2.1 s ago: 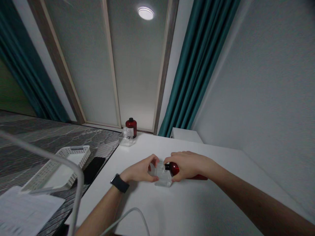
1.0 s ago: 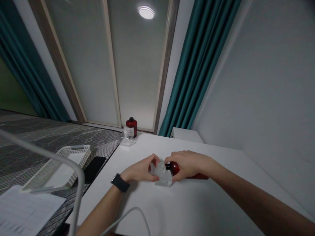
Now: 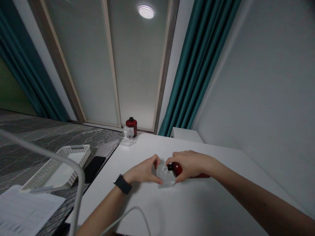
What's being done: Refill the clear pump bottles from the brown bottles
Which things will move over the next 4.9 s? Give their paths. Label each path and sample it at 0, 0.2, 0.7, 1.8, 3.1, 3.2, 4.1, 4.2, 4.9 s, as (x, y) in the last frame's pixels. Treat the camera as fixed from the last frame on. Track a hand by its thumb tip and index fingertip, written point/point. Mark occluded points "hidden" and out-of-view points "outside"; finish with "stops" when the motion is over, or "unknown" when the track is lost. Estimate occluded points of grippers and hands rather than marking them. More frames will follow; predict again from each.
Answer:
brown bottle: (189, 169) (189, 169) (189, 169) (189, 168) (188, 167) (188, 166) (188, 165) (188, 165) (189, 162)
right hand: (177, 185)/(167, 169) (178, 185)/(168, 169) (178, 185)/(169, 170) (178, 185)/(170, 170) (178, 185)/(169, 170) (178, 184)/(169, 170) (177, 184)/(170, 170) (177, 183)/(170, 169) (178, 179)/(168, 167)

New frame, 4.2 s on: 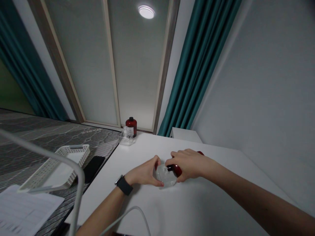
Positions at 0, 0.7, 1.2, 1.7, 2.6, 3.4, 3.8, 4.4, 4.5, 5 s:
brown bottle: (188, 165) (189, 162) (189, 161) (189, 167) (188, 160) (171, 147) stops
left hand: (163, 187)/(159, 168) (163, 187)/(159, 168) (163, 187)/(160, 167) (161, 186)/(161, 168) (157, 181)/(162, 166) (156, 181)/(163, 166) (157, 180)/(162, 166) (160, 180)/(164, 165) (162, 180)/(164, 165) (165, 177)/(166, 164)
right hand: (176, 183)/(169, 169) (177, 179)/(167, 167) (177, 178)/(167, 166) (177, 184)/(169, 169) (185, 154)/(185, 143) (170, 145)/(175, 131) (167, 148)/(174, 134) (195, 153)/(191, 149) (196, 154)/(190, 151) (208, 153)/(203, 151)

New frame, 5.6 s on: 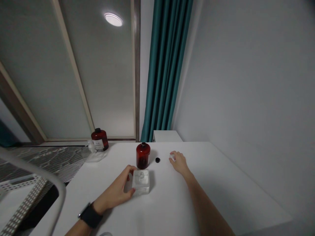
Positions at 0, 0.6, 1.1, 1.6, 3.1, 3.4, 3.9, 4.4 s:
white pump head: (173, 157) (170, 157) (157, 159) (141, 165) (141, 169) (140, 170) (140, 173) (140, 175)
left hand: (136, 188)/(137, 173) (135, 188)/(137, 172) (136, 189)/(138, 171) (135, 173)/(141, 172) (135, 171)/(137, 173) (135, 170)/(137, 173) (136, 170)/(137, 174) (137, 176)/(138, 175)
right hand: (170, 159)/(170, 155) (172, 153)/(170, 149) (159, 157)/(160, 151) (145, 167)/(146, 160) (144, 171)/(142, 161) (144, 174)/(140, 165) (144, 177)/(139, 168) (145, 179)/(139, 171)

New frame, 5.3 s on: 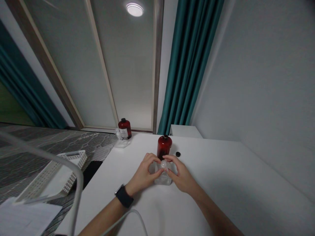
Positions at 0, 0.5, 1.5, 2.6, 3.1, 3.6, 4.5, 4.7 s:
left hand: (163, 169)/(162, 166) (160, 168)/(161, 167) (162, 168)/(162, 166) (161, 168)/(161, 167) (160, 167)/(161, 167) (161, 169)/(161, 167) (162, 168)/(159, 167) (161, 175)/(159, 162)
right hand: (166, 169)/(163, 158) (166, 169)/(164, 155) (166, 168)/(166, 152) (166, 171)/(166, 151) (166, 170)/(166, 151) (167, 172)/(164, 153) (165, 169)/(164, 152) (165, 170)/(165, 151)

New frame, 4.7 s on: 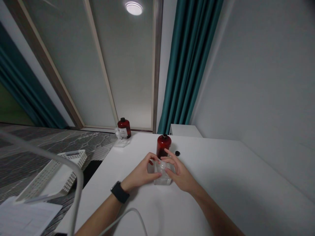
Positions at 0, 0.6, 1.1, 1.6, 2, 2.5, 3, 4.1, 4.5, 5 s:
left hand: (160, 173)/(159, 161) (158, 178)/(160, 163) (159, 178)/(160, 163) (159, 178)/(160, 163) (158, 179)/(160, 163) (158, 178)/(160, 163) (160, 180)/(159, 166) (165, 182)/(162, 160) (160, 184)/(162, 163) (162, 184)/(162, 164)
right hand: (164, 169)/(164, 150) (165, 168)/(166, 150) (164, 168)/(165, 154) (164, 167)/(161, 163) (163, 168)/(162, 164) (162, 167)/(161, 163) (166, 167)/(158, 165) (160, 173)/(161, 162) (164, 173)/(158, 162) (164, 173)/(160, 164)

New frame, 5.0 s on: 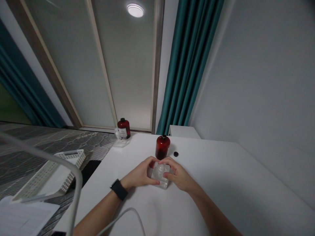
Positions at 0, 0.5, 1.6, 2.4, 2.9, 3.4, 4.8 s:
clear square bottle: (161, 176) (161, 176) (162, 176) (162, 176) (161, 177) (163, 174) (211, 159)
white pump head: (161, 168) (162, 169) (162, 169) (162, 169) (161, 172) (164, 167) (212, 155)
left hand: (160, 184)/(160, 165) (162, 185)/(159, 166) (160, 184)/(159, 166) (161, 184)/(159, 167) (155, 187)/(158, 167) (159, 182)/(160, 165) (207, 164)/(209, 153)
right hand: (162, 174)/(158, 164) (159, 175)/(160, 165) (161, 179)/(156, 163) (161, 180)/(156, 163) (166, 188)/(162, 167) (164, 183)/(163, 163) (214, 165)/(212, 150)

